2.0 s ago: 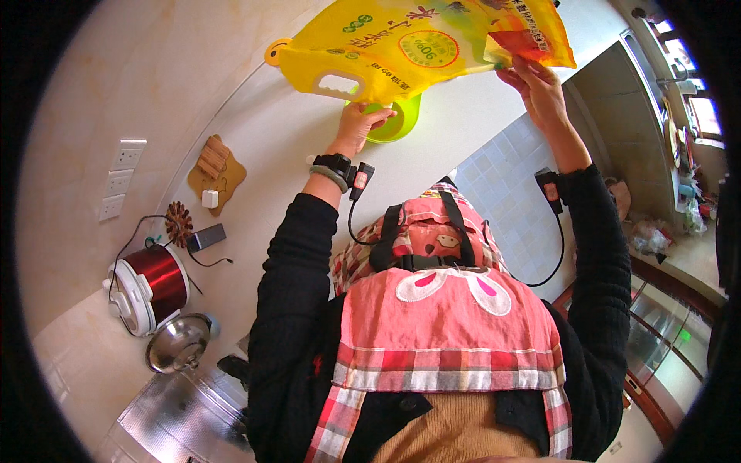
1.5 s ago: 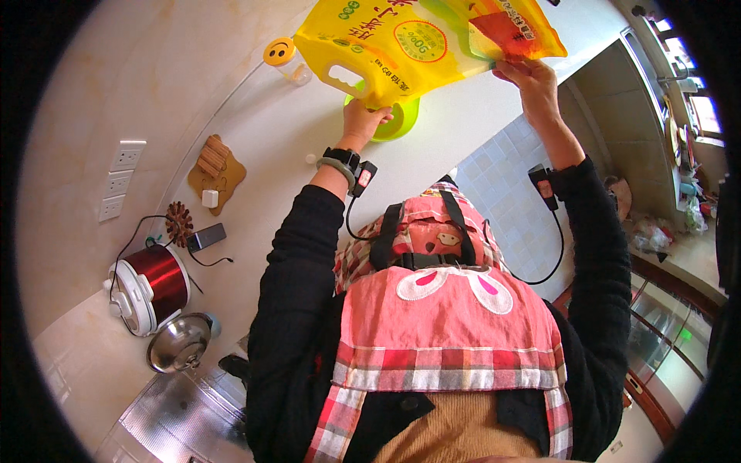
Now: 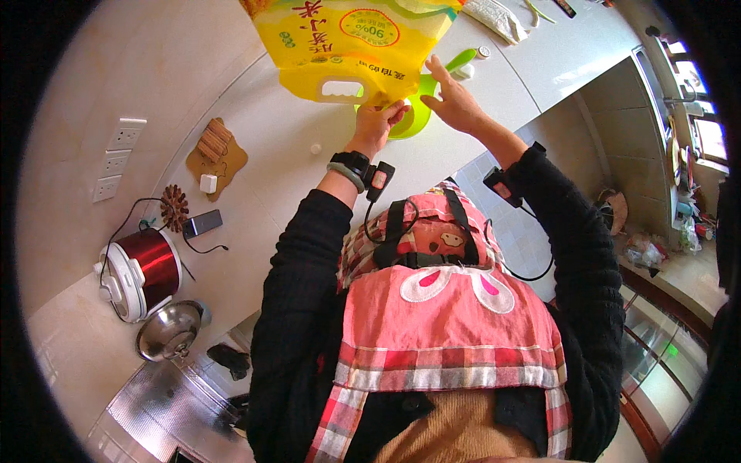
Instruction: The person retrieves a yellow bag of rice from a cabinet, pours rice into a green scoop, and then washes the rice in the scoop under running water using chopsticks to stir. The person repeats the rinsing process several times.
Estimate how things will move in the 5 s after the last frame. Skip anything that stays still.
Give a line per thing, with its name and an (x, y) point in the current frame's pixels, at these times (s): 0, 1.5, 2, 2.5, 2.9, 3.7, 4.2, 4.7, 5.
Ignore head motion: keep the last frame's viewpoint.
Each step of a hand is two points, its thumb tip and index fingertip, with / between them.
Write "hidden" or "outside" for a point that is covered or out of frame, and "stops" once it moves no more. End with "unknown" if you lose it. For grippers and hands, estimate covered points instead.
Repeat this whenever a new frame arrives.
yellow rice bag: (357, 32) (452, 44) (457, 54) (454, 60) (460, 51) (451, 50) (459, 49) (457, 62) (455, 58)
left hand: (402, 103)/(399, 90) (378, 89)/(380, 83) (375, 87)/(376, 83) (369, 83)/(369, 76) (393, 105)/(390, 92) (397, 102)/(394, 90) (393, 97)/(390, 87) (371, 81)/(373, 77) (369, 81)/(371, 75)
right hand: (417, 106)/(423, 65) (485, 71)/(475, 61) (486, 83)/(476, 71) (489, 87)/(477, 73) (489, 83)/(477, 70) stops

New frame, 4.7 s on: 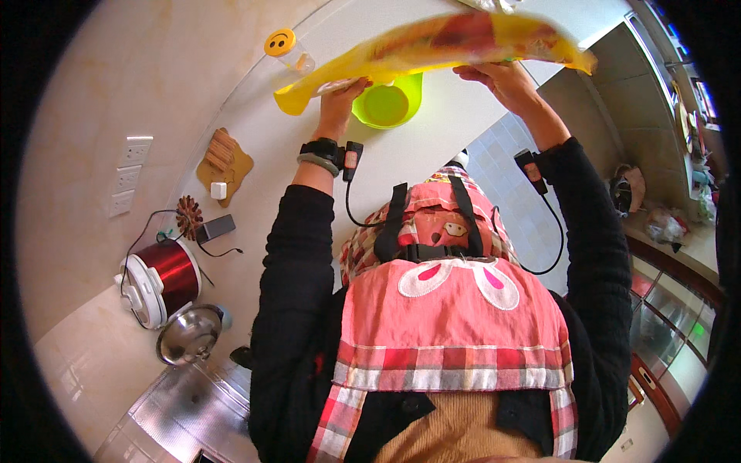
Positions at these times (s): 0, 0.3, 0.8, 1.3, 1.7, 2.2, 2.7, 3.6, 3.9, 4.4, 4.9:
yellow rice bag: (440, 46) (435, 44) (490, 24) (469, 18) (459, 18) (460, 20) (454, 22) (450, 22) (446, 24) (434, 25) (426, 26)
small white spout cap: hidden hidden (316, 147) (335, 114) (359, 76) (360, 76) (351, 74) (350, 76) (352, 82) (354, 91) (354, 98)
left hand: (361, 77)/(362, 73) (358, 78)/(360, 71) (304, 131)/(297, 123) (323, 110)/(319, 103) (360, 80)/(357, 74) (366, 80)/(355, 75) (359, 83)/(347, 74) (352, 82)/(339, 71) (352, 83)/(346, 78) (355, 88)/(352, 83) (346, 88)/(353, 86)
right hand: (477, 61)/(462, 48) (477, 58)/(462, 45) (511, 49)/(502, 40) (495, 48)/(487, 40) (486, 48)/(474, 40) (480, 51)/(469, 42) (474, 54)/(463, 47) (470, 54)/(459, 46) (470, 54)/(458, 46) (467, 55)/(455, 45) (464, 55)/(450, 46)

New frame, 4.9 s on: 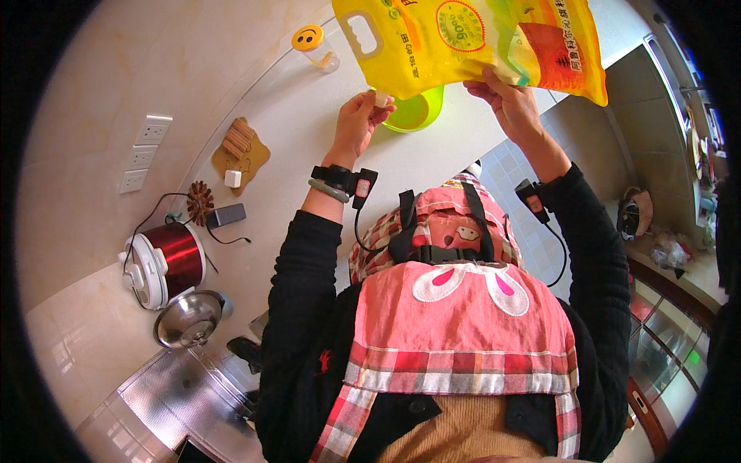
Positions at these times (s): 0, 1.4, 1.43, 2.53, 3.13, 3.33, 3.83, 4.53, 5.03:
yellow rice bag: (469, 38) (264, 135) (268, 134) (519, 29) hidden hidden hidden hidden hidden
green plastic scoop: (413, 111) (407, 91) (404, 90) (626, 78) (635, 60) (640, 48) (625, 14) stops
small white spout cap: (381, 101) (311, 203) (311, 203) hidden hidden hidden hidden hidden hidden
left hand: (373, 91)/(380, 89) (303, 198)/(306, 191) (304, 197)/(308, 191) (619, 78)/(602, 73) (627, 47)/(623, 48) (627, 36)/(624, 39) (629, 22)/(629, 28) (618, 17)/(613, 16) (626, 19)/(622, 20)
right hand: (491, 69)/(479, 59) (442, 114)/(431, 108) (438, 111)/(426, 107) (628, 100)/(619, 100) (665, 87)/(666, 81) (663, 75)/(657, 76) (634, 29)/(632, 34) (643, 45)/(643, 48) (641, 40)/(639, 42)

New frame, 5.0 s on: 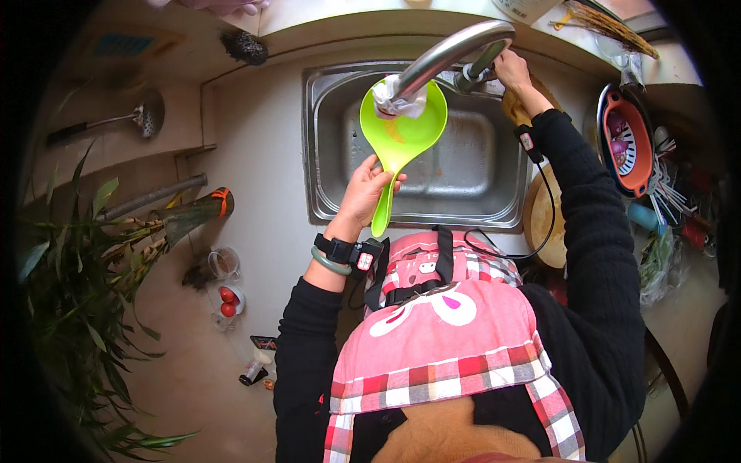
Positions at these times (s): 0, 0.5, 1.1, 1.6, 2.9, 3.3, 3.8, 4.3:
right hand: (491, 51)/(490, 50) (491, 50)/(490, 51) (493, 50)/(491, 53) (493, 50)/(491, 53) (492, 51)/(490, 53) (491, 53)/(488, 53) (490, 74)/(495, 59) (431, 133)/(424, 124)

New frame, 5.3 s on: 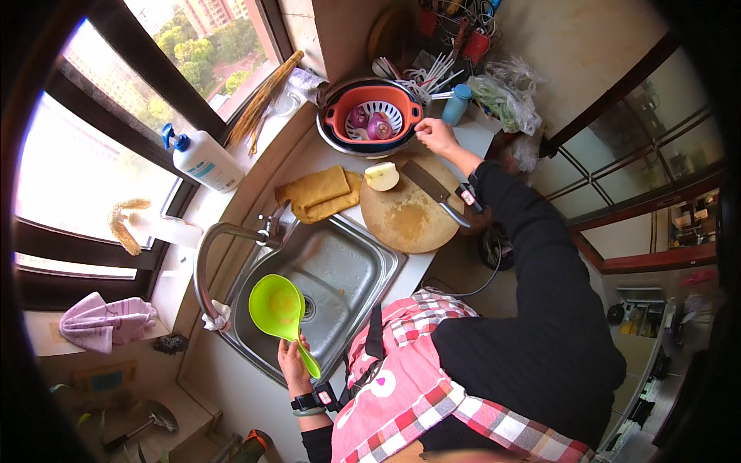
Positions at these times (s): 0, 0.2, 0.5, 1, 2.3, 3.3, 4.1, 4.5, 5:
green plastic scoop: (278, 307) (279, 305) (279, 303) (277, 311) (285, 307) (281, 297) (278, 294) (278, 288) (283, 288)
left hand: (295, 340)/(291, 329) (297, 339)/(293, 328) (299, 337)/(294, 326) (300, 342)/(294, 332) (307, 340)/(301, 331) (301, 332)/(296, 322) (298, 324)/(293, 317) (296, 316)/(290, 310) (302, 321)/(295, 312)
right hand: (416, 135)/(415, 131) (430, 131)/(430, 128) (417, 135)/(416, 133) (396, 142)/(394, 140) (442, 101)/(443, 109) (453, 96)/(459, 96) (415, 52)/(418, 54) (408, 63)/(411, 64) (413, 6)/(413, 8)

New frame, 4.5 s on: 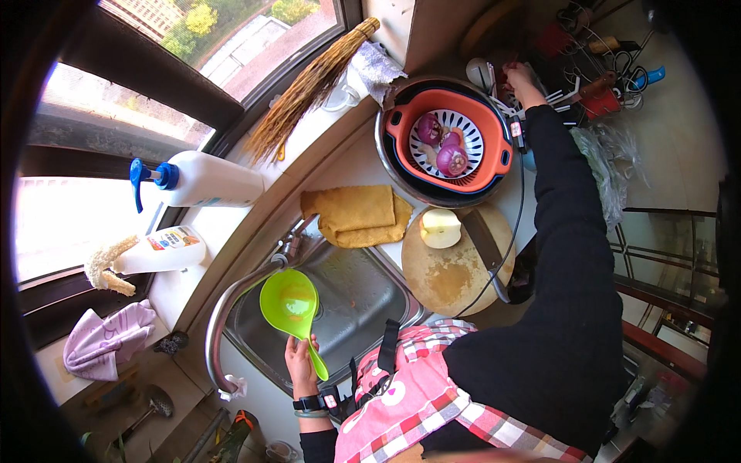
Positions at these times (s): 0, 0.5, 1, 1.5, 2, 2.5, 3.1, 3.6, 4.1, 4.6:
green plastic scoop: (289, 302) (295, 304) (291, 319) (296, 324) (304, 325) stops
pair of red chopsticks: hidden (537, 34) (360, 371) (352, 346) (305, 334) (304, 337) (326, 330) (315, 333) (320, 319) (318, 332)
left hand: (306, 339)/(300, 328) (312, 343)/(305, 330) (308, 354)/(298, 338) (314, 356)/(302, 339) stops
right hand: (501, 64)/(503, 64) (557, 18)/(554, 18) (339, 357)/(320, 331) (319, 355)/(316, 344) (299, 340)/(301, 334) (304, 343)/(300, 335) (319, 333)/(320, 328) (311, 334)/(312, 326) (314, 325)/(314, 318) (319, 330)/(317, 324)

